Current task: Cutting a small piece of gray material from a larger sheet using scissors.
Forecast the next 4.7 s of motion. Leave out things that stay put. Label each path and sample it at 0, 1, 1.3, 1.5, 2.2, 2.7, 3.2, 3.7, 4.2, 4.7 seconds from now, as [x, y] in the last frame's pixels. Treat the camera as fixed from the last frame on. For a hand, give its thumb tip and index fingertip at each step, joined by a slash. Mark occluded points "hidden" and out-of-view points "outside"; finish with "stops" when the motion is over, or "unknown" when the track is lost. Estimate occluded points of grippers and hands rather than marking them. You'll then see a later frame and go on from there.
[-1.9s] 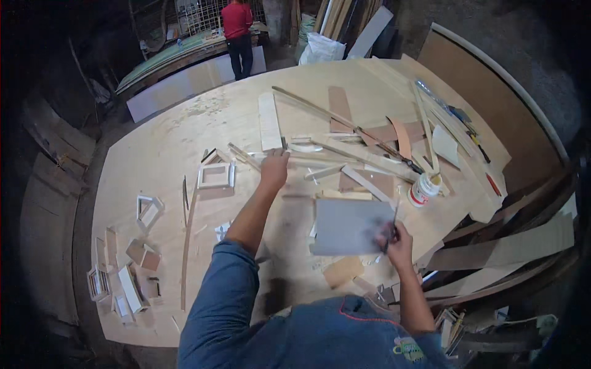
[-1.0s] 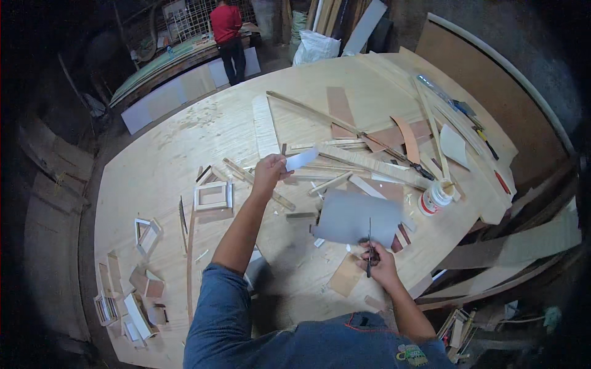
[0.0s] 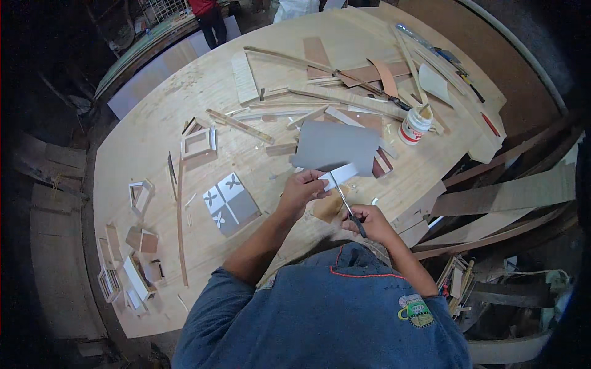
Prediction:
black-handled scissors: [348, 208] [343, 213] [343, 213] [342, 213] [353, 187] [358, 192] [352, 190] [356, 190] [352, 191] [361, 185]
white paper strip: [338, 175] [332, 184] [333, 184] [332, 185] [341, 188] [344, 194] [343, 199] [344, 190] [343, 195] [299, 176]
left hand: [324, 181]/[324, 177] [320, 188]/[320, 187] [322, 189]/[322, 188] [322, 190]/[321, 188] [326, 201]/[329, 199] [333, 197]/[330, 194] [337, 199]/[339, 199] [335, 203]/[337, 196] [336, 202]/[337, 189] [336, 200]/[339, 201]
right hand: [342, 226]/[345, 222] [335, 228]/[341, 227] [335, 228]/[344, 229] [334, 229]/[344, 229] [340, 204]/[345, 195] [347, 211]/[351, 201] [345, 211]/[349, 201] [348, 209]/[351, 200] [345, 209]/[349, 199] [349, 207]/[351, 193]

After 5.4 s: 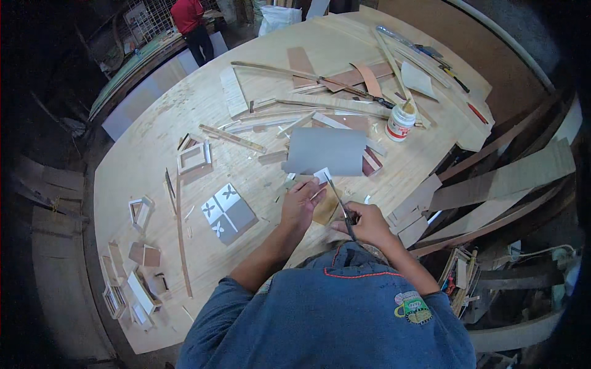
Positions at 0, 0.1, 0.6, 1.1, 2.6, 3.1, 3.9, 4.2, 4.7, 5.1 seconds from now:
black-handled scissors: [344, 209] [342, 211] [343, 210] [341, 213] [340, 217] [341, 216] [367, 192] [355, 200] [356, 198] [341, 193]
small white paper piece: [322, 175] [325, 177] [326, 181] [322, 184] [326, 185] [327, 189] [343, 199] [340, 201] [341, 199] [332, 198]
left hand: [313, 181]/[317, 180] [315, 182]/[318, 180] [317, 182]/[323, 180] [316, 186]/[319, 179] [321, 187]/[323, 184] [321, 188]/[323, 186] [339, 203]/[341, 196] [338, 202]/[338, 191] [336, 200]/[337, 189] [327, 201]/[328, 194]
right hand: [336, 227]/[346, 217] [335, 227]/[344, 218] [334, 228]/[341, 224] [332, 232]/[339, 227] [327, 235]/[338, 231] [330, 233]/[337, 234] [347, 205]/[355, 187] [343, 211]/[349, 192] [344, 208]/[349, 191] [334, 204]/[340, 189]

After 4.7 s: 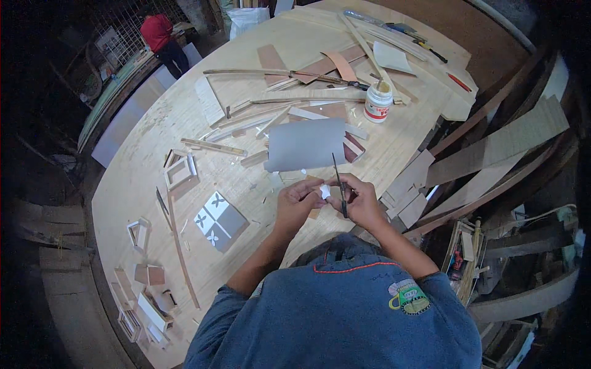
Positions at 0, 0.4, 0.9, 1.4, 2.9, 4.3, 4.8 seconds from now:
black-handled scissors: [340, 187] [326, 185] [318, 176] [315, 170] [326, 201] [331, 205] [330, 206]
small white paper piece: [325, 191] [318, 190] [307, 197] [300, 189] [314, 181] stops
left hand: [320, 193]/[320, 181] [313, 195]/[313, 187] [302, 196]/[302, 197] [297, 191]/[297, 189] [308, 185]/[310, 184] stops
right hand: [329, 200]/[332, 181] [320, 197]/[324, 181] [309, 193]/[312, 183] [311, 184]/[316, 173] [321, 225]/[331, 210] [321, 227]/[327, 215] [322, 229]/[327, 216]

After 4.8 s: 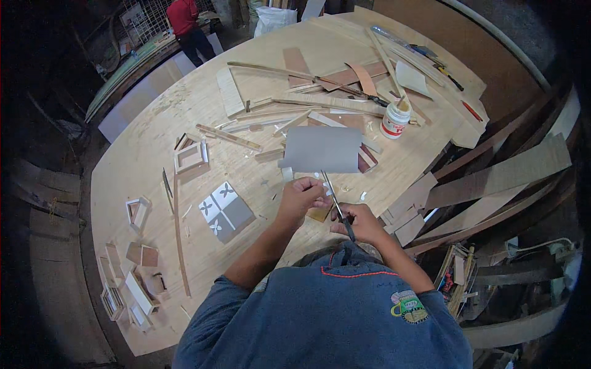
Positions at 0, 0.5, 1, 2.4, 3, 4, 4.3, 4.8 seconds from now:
black-handled scissors: [340, 210] [339, 210] [338, 208] [342, 204] [341, 206] [350, 195] [342, 198] [364, 176]
right hand: [330, 231]/[335, 220] [329, 230]/[336, 221] [326, 229]/[335, 219] [328, 226]/[338, 212] [332, 231]/[341, 218] [336, 223]/[345, 211] [333, 201]/[340, 183] [341, 190]/[345, 182]

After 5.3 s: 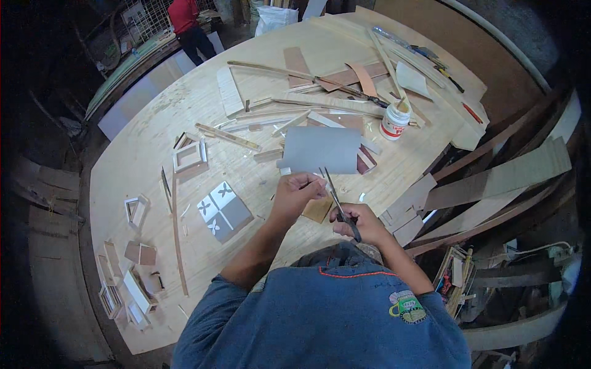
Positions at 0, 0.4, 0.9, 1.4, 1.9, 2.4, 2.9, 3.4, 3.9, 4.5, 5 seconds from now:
black-handled scissors: [341, 209] [340, 210] [339, 205] [340, 206] [341, 207] [343, 213] [343, 215] [359, 188] [357, 183] [355, 187] [345, 203]
small white paper piece: [324, 184] [327, 189] [331, 192] [332, 190] [331, 189] [328, 194] [324, 198] [333, 198] [337, 199] [340, 196] [334, 189]
left hand: [321, 183]/[322, 186] [322, 186]/[324, 189] [326, 188]/[328, 189] [329, 190]/[332, 190] [326, 192]/[328, 192] [323, 196]/[326, 195] [320, 202]/[321, 202] [327, 200]/[327, 203] [333, 201]/[337, 200] [336, 199]/[337, 199] [331, 188]/[332, 188]
right hand: [332, 229]/[335, 222] [331, 231]/[333, 226] [329, 226]/[333, 221] [324, 230]/[333, 211] [328, 232]/[339, 217] [333, 238]/[345, 224] [340, 237]/[352, 225] [337, 207]/[342, 195] [339, 205]/[342, 193] [339, 208]/[341, 200] [330, 225]/[340, 211]

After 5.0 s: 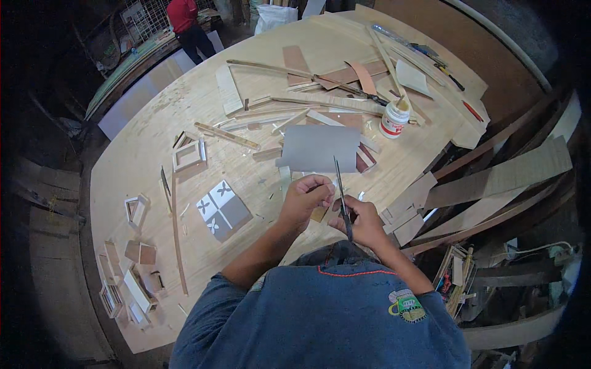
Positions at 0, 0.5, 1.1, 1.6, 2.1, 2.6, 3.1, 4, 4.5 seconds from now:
black-handled scissors: [344, 202] [342, 204] [342, 204] [350, 199] [340, 205] [341, 206] [340, 206] [339, 205] [362, 185]
right hand: [329, 224]/[339, 210] [327, 225]/[336, 210] [327, 226]/[339, 215] [330, 221]/[339, 205] [325, 227]/[333, 209] [327, 229]/[337, 212] [324, 228]/[331, 206] [324, 229]/[338, 214] [336, 205]/[343, 195]

